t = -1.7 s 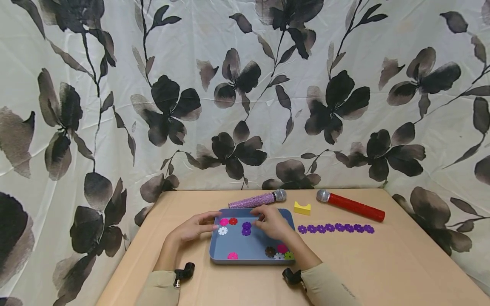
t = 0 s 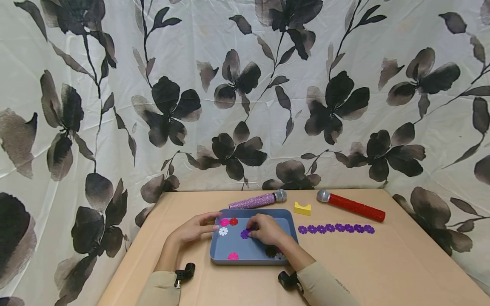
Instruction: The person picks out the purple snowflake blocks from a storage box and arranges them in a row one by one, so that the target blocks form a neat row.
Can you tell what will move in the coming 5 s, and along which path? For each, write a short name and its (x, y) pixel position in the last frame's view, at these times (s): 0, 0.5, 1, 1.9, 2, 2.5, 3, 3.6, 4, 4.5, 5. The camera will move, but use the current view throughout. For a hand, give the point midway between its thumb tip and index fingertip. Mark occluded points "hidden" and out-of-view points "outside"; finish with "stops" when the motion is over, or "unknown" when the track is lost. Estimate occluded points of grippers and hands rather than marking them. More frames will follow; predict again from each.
purple snowflake block: (249, 230) (250, 231) (259, 225) (291, 206) (295, 205) (310, 201) (331, 201) (361, 204) (369, 207) (378, 216) (381, 221)
right hand: (246, 233) (246, 232) (257, 225) (291, 208) (295, 206) (312, 202) (334, 201) (364, 202) (373, 207) (382, 215) (385, 222)

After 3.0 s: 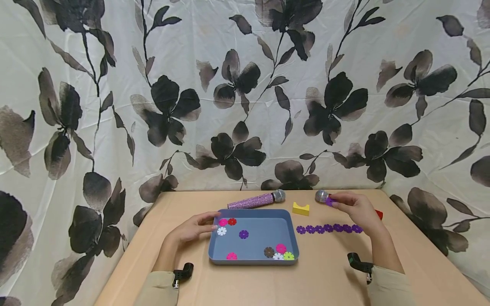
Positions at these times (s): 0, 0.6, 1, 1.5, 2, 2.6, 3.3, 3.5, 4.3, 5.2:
purple snowflake block: (330, 201) (360, 204) (367, 208) (375, 216) (379, 222) (378, 227) stops
right hand: (332, 201) (362, 203) (371, 207) (380, 215) (383, 222) (382, 227) (383, 229) (383, 229) (387, 223) (341, 193)

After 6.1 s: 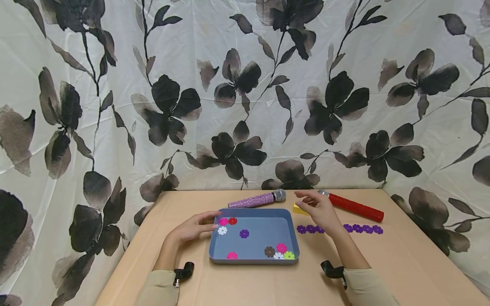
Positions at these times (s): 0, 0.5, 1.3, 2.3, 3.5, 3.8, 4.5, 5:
purple snowflake block: (244, 233) (244, 233) (244, 233) (244, 233) (245, 233) (245, 229) (261, 211) (279, 197)
right hand: (295, 199) (279, 201) (254, 203) (239, 229) (241, 235) (241, 230) (258, 213) (279, 198)

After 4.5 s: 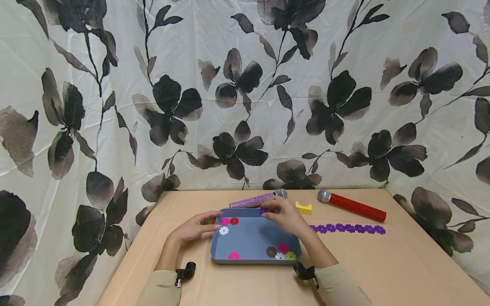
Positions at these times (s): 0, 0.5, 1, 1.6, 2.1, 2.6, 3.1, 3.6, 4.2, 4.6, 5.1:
purple snowflake block: (263, 212) (280, 197) (314, 191) (360, 200) (376, 205) (385, 210) (388, 217) (390, 222) (389, 227) stops
right hand: (260, 213) (281, 198) (315, 192) (362, 198) (380, 205) (388, 211) (393, 215) (395, 221) (396, 226) stops

